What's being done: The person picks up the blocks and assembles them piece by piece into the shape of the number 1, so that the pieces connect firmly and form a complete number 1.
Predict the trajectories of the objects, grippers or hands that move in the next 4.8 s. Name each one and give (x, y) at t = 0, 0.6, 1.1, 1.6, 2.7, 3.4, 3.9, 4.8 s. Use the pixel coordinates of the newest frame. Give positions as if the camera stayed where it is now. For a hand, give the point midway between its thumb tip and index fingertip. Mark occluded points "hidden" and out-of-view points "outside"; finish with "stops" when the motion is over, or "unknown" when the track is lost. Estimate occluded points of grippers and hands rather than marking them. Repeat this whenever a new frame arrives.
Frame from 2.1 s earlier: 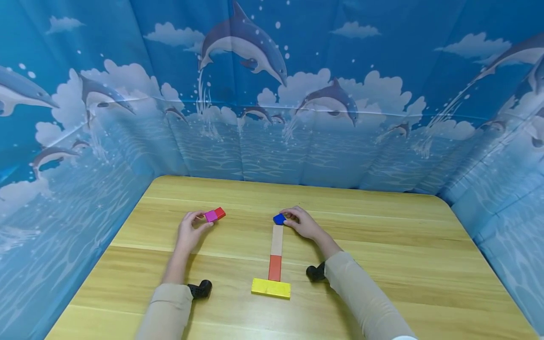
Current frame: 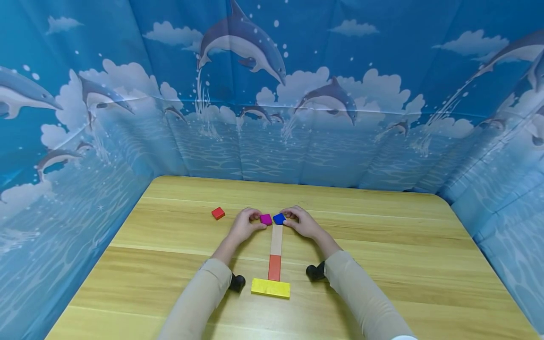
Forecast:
left hand: (273, 220) (275, 223) (274, 221) (275, 221) (275, 221) (267, 216) (247, 211) (225, 213)

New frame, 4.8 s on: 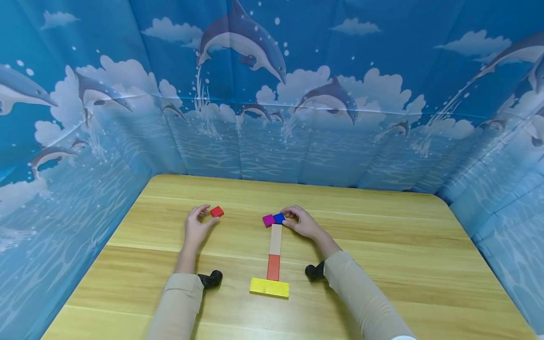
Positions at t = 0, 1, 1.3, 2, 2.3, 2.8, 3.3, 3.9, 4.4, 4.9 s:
red square block: (217, 212) (217, 212) (217, 211) (218, 213) (221, 211) (238, 210) (251, 216) (259, 222) stops
left hand: (223, 212) (223, 213) (223, 213) (225, 214) (228, 213) (245, 213) (257, 219) (265, 225) stops

